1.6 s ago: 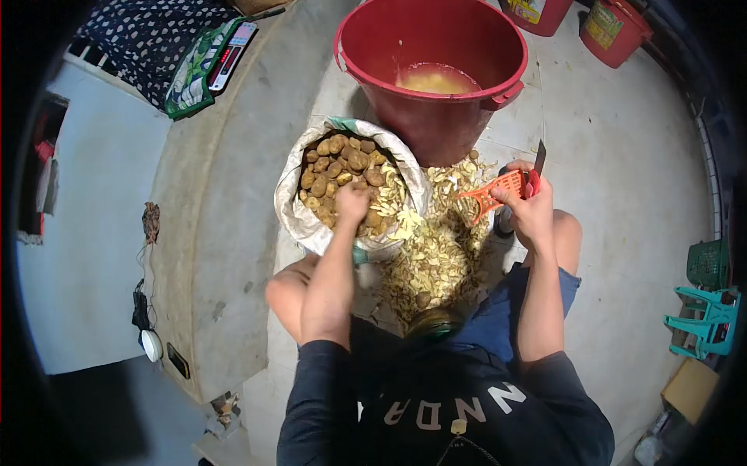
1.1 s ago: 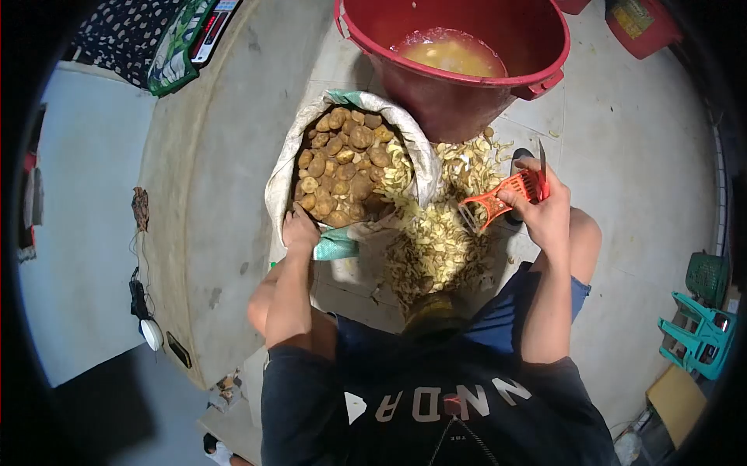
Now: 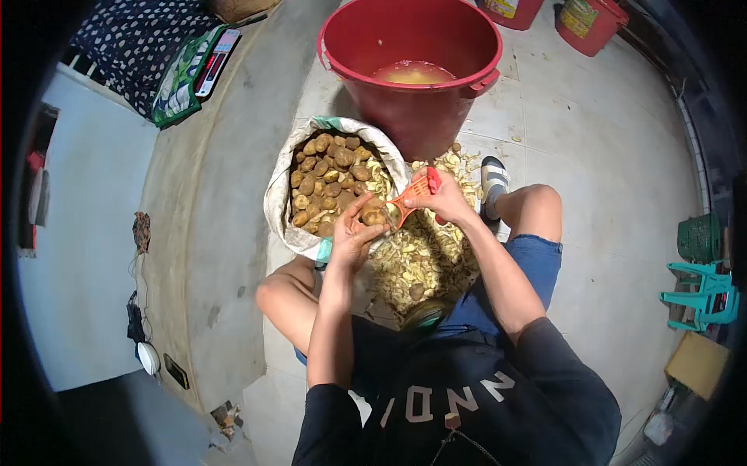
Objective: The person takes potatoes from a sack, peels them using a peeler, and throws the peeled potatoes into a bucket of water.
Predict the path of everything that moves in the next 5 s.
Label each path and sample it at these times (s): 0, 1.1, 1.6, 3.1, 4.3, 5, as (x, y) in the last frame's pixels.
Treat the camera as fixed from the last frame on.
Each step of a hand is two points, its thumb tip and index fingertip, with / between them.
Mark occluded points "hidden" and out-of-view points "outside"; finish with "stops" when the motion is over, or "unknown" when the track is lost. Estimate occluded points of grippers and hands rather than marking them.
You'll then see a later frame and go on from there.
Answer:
red-handled knife: (434, 181) (452, 168) (445, 172) (453, 165) (443, 174) (448, 167)
small oval potato: (373, 213) (379, 232) (381, 227) (379, 228) (382, 231) (389, 224)
left hand: (382, 228)/(373, 195) (376, 247)/(379, 214) (377, 244)/(382, 212) (371, 244)/(381, 211) (377, 251)/(385, 214) (376, 242)/(378, 213)
right hand: (405, 203)/(414, 189) (416, 192)/(427, 170) (413, 198)/(421, 174) (417, 193)/(424, 166) (411, 210)/(415, 180) (415, 198)/(419, 167)

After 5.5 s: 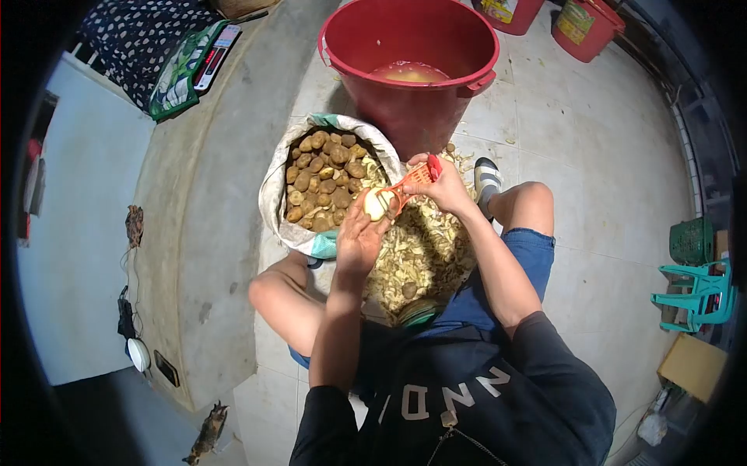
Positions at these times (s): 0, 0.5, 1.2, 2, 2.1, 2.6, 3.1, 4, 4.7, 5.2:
orange plastic peeler: (405, 185) (404, 193) (403, 191) (413, 186) (423, 167) (410, 209) (423, 191) (419, 189) (414, 188) (403, 191)
red-handled knife: (434, 165) (432, 171) (432, 168) (451, 161) (456, 153) (441, 174) (452, 157) (452, 159) (451, 160) (435, 167)
small oval potato: (378, 204) (359, 209) (370, 215) (382, 230) (380, 228) (389, 231) (395, 239) (381, 230) (361, 222) (372, 231)
left hand: (364, 211)/(368, 190) (344, 218)/(355, 196) (356, 219)/(364, 201) (371, 251)/(381, 211) (370, 249)/(378, 210) (394, 256)/(389, 213) (400, 261)/(392, 220) (374, 250)/(381, 211) (347, 209)/(358, 209) (353, 213)/(359, 217)
right hand: (404, 191)/(412, 167) (402, 196)/(406, 176) (401, 188)/(406, 170) (410, 184)/(424, 163) (419, 166)/(435, 150) (409, 209)/(414, 178) (418, 190)/(423, 161) (413, 191)/(419, 163) (410, 184)/(421, 160) (400, 188)/(410, 168)

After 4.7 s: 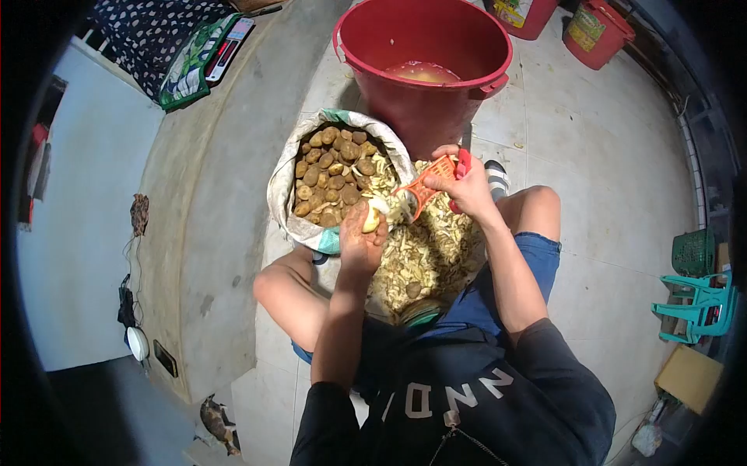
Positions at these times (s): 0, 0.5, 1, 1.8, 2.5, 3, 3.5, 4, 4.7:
orange plastic peeler: (426, 185) (415, 189) (418, 188) (410, 199) (484, 152) (457, 159) (459, 165) (467, 163) (441, 186)
red-handled knife: (463, 160) (447, 165) (454, 164) (439, 170) (519, 133) (488, 134) (486, 140) (495, 142) (463, 160)
small oval potato: (371, 218) (382, 227) (356, 210) (381, 229) (389, 60) hidden hidden hidden hidden
left hand: (359, 204)/(369, 205) (364, 209)/(370, 213) (336, 199)/(361, 201) (367, 215)/(381, 216) (402, 150)/(403, 152) (336, 238)/(319, 228) (321, 204)/(311, 195) (320, 222)/(310, 208) (337, 181)/(344, 170)
right hand: (423, 181)/(434, 158) (412, 185)/(422, 166) (416, 183)/(429, 163) (407, 198)/(415, 173) (484, 146)/(494, 132) (461, 150)/(471, 132) (462, 156)/(471, 138) (470, 156)/(479, 140) (443, 177)/(452, 156)

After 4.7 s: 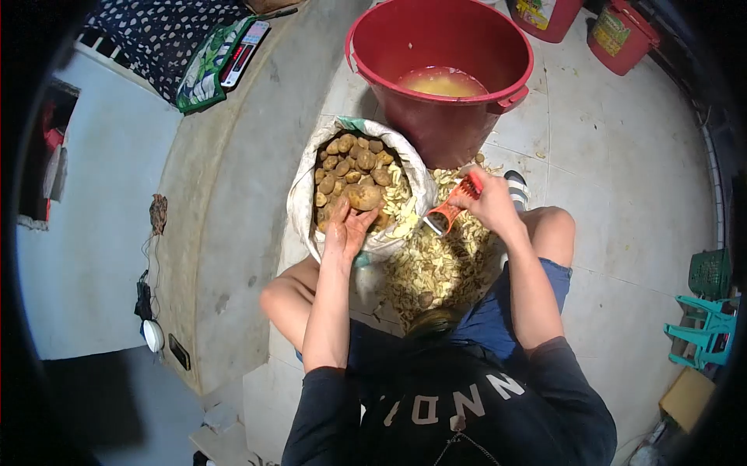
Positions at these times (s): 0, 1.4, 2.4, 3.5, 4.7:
orange plastic peeler: (451, 210) (416, 241) (427, 231) (413, 257) (437, 237)
red-handled knife: (475, 183) (426, 217) (434, 203) (425, 238) (459, 204)
large brown potato: (364, 197) (389, 210) (405, 221) (390, 216) (381, 219)
left hand: (347, 199)/(355, 186) (404, 222)/(380, 207) (412, 244)/(391, 208) (399, 236)/(374, 199) (389, 241)/(372, 201)
right hand: (453, 201)/(464, 178) (415, 237)/(425, 215) (428, 219)/(432, 202) (422, 242)/(410, 223) (437, 232)/(452, 208)

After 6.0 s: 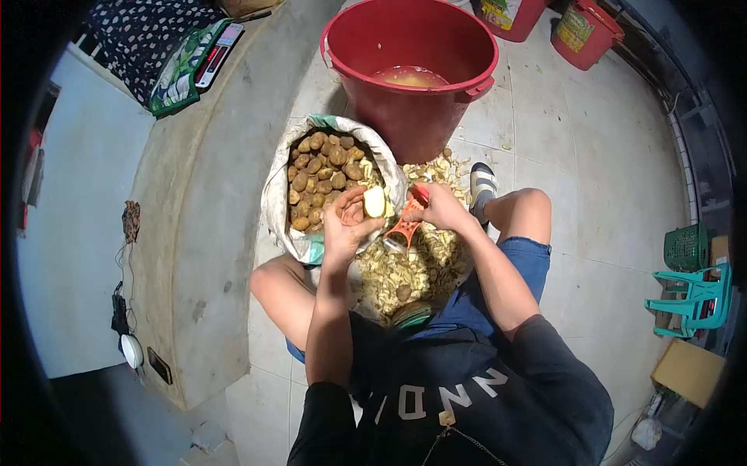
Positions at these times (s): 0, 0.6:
orange plastic peeler: (407, 221) (412, 199)
red-handled knife: (419, 193) (441, 167)
large brown potato: (375, 202) (384, 214)
left hand: (381, 223)/(367, 188) (384, 238)/(381, 199)
right hand: (412, 216)/(418, 199) (409, 201)/(418, 175)

